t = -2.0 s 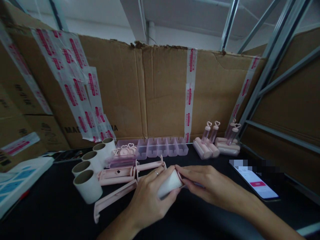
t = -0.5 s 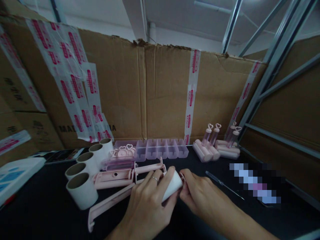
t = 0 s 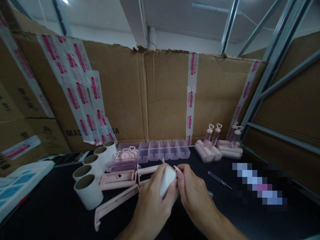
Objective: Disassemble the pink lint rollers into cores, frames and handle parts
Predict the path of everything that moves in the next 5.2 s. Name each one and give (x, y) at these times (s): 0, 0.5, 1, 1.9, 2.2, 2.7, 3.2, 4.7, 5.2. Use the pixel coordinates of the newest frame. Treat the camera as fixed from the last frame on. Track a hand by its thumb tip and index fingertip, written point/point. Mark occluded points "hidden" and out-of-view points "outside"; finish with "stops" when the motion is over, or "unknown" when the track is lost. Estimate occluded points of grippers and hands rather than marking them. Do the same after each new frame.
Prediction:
white lint roll core: (167, 180) (165, 176) (164, 181) (164, 185) (168, 187) (171, 187) (175, 190) (161, 180) (166, 189)
pink roller frame: (177, 179) (172, 194) (176, 180) (176, 184) (179, 193) (177, 196) (185, 182) (171, 180) (177, 179)
left hand: (173, 180)/(173, 168) (170, 175)/(170, 166) (166, 172)/(164, 161) (166, 169)/(163, 168) (165, 168)/(178, 176) (178, 188)/(173, 164) (183, 195)/(184, 169) (164, 171)/(163, 166) (171, 174)/(168, 165)
right hand: (179, 172)/(175, 174) (178, 168)/(173, 170) (173, 172)/(169, 180) (180, 183)/(179, 160) (177, 210)/(171, 187) (181, 175)/(173, 168) (191, 190)/(178, 182) (170, 180)/(163, 179) (177, 176)/(172, 182)

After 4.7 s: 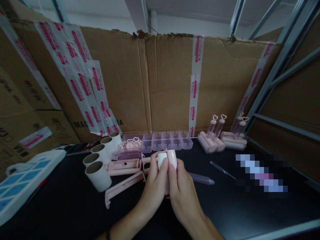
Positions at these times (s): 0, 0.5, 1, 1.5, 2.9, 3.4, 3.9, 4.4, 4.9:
white lint roll core: (162, 167) (168, 175) (149, 161) (155, 160) (175, 176) (177, 179) (175, 175) (170, 172) (163, 174)
pink roller frame: (172, 167) (178, 166) (178, 177) (174, 190) (182, 197) stops
round pink end plug: hidden hidden hidden hidden hidden hidden (187, 165) (179, 153) (134, 141)
left hand: (166, 159)/(165, 155) (173, 161)/(169, 154) (147, 147)/(153, 153) (158, 150)/(156, 144) (181, 181)/(187, 164) (181, 183)/(187, 165) (180, 179)/(185, 160) (176, 176)/(176, 155) (167, 181)/(161, 158)
right hand: (171, 166)/(165, 166) (178, 163)/(173, 169) (183, 185)/(180, 177) (182, 196)/(178, 180) (193, 180)/(177, 162) (195, 183)/(180, 166) (191, 172)/(180, 159) (180, 148)/(177, 149) (129, 136)/(133, 137)

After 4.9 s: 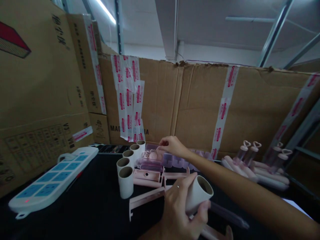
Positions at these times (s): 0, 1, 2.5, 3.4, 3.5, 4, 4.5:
white lint roll core: (198, 194) (175, 170) (189, 166) stops
left hand: (200, 203)/(198, 176) (179, 161)/(176, 154) (192, 172)/(192, 164) (195, 175)/(194, 164) (195, 175)/(194, 164) (193, 175)/(194, 166) (192, 174)/(192, 163)
right hand: (157, 145)/(159, 146) (184, 144)/(180, 147) (205, 176)/(200, 158) (208, 174)/(200, 158) (208, 174)/(200, 158) (206, 177)/(198, 161) (208, 171)/(196, 160)

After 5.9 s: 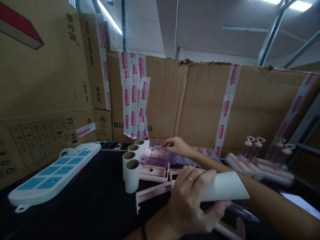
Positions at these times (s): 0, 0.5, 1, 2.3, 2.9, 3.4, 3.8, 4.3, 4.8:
white lint roll core: (223, 187) (197, 160) (137, 186) (128, 191) stops
pink roller frame: (230, 231) (230, 231) (230, 231) (230, 231) (230, 226) (208, 199) (211, 198) stops
translucent purple handle tube: (243, 213) (243, 213) (243, 213) (243, 213) (238, 206) (237, 189) (232, 169) (219, 158) (205, 168)
pink heart-loop handle cap: (211, 194) (211, 194) (211, 194) (211, 194) (210, 193) (216, 179) (219, 146) (209, 156) (210, 169)
left hand: (228, 204)/(219, 174) (203, 164)/(196, 156) (145, 185)/(140, 170) (131, 201)/(117, 192) (212, 227)/(218, 212) (198, 203)/(202, 203) (228, 171)/(223, 163) (209, 163)/(214, 157) (214, 174)/(208, 167)
right hand: (164, 148)/(163, 148) (206, 154)/(195, 147) (240, 171)/(226, 159) (234, 184)/(225, 179) (234, 197)/(230, 194) (238, 193)/(236, 192) (232, 169)/(230, 168) (231, 154)/(230, 147) (212, 156)/(219, 174)

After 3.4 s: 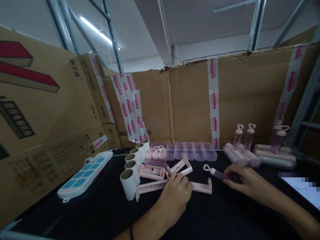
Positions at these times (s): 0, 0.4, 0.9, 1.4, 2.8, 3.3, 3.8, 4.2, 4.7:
translucent purple handle tube: (226, 177) (211, 159) (195, 152) (188, 161) (190, 177) (200, 179) (216, 201) (196, 181) (187, 155)
pink heart-loop handle cap: (209, 169) (203, 140) (192, 151) (195, 161) (201, 175) (183, 137) (162, 146) hidden hidden
left hand: (187, 191)/(191, 190) (202, 162)/(201, 155) (186, 156)/(192, 151) (195, 165)/(192, 160) (205, 188)/(201, 189) (204, 183)/(209, 180) (221, 217)/(215, 195) (197, 186)/(200, 174) (180, 151)/(179, 149)
right hand: (224, 180)/(224, 179) (208, 160)/(210, 158) (199, 147)/(201, 141) (190, 151)/(196, 165) (194, 161)/(205, 175) (181, 133)/(186, 136) (158, 145)/(159, 143) (164, 136)/(166, 137) (198, 162)/(194, 155)

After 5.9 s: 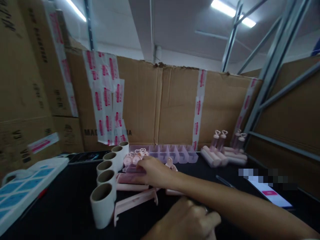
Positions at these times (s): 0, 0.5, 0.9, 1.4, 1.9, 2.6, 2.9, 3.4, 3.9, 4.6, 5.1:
pink roller frame: (173, 192) (186, 185) (179, 176) (177, 176) (177, 176) hidden hidden hidden hidden hidden hidden
pink lint roller with heart handle: (210, 155) (210, 155) (213, 153) (209, 151) (204, 151) (200, 166) (206, 163) (211, 198) (207, 199) (209, 199) (210, 200)
translucent purple roller cover: hidden (208, 156) (207, 156) (204, 155) (200, 154) (191, 170) (194, 173) (183, 161) (192, 167) (206, 142) (199, 151)
left hand: (213, 231)/(210, 230) (199, 205)/(205, 209) (194, 192)/(198, 196) (195, 190)/(199, 196) (197, 192)/(203, 197) (197, 167)/(190, 160) (199, 169)/(191, 161) (188, 167)/(182, 165) (197, 169)/(186, 159) (199, 175)/(189, 159) (205, 194)/(205, 175)
right hand: (135, 178)/(139, 172) (216, 154)/(217, 153) (214, 154)/(217, 151) (209, 151)/(212, 149) (205, 150)/(208, 148) (202, 165)/(200, 170) (212, 161)/(208, 163) (212, 190)/(211, 195) (210, 183)/(207, 184) (211, 149)/(210, 149) (202, 152)/(205, 149)

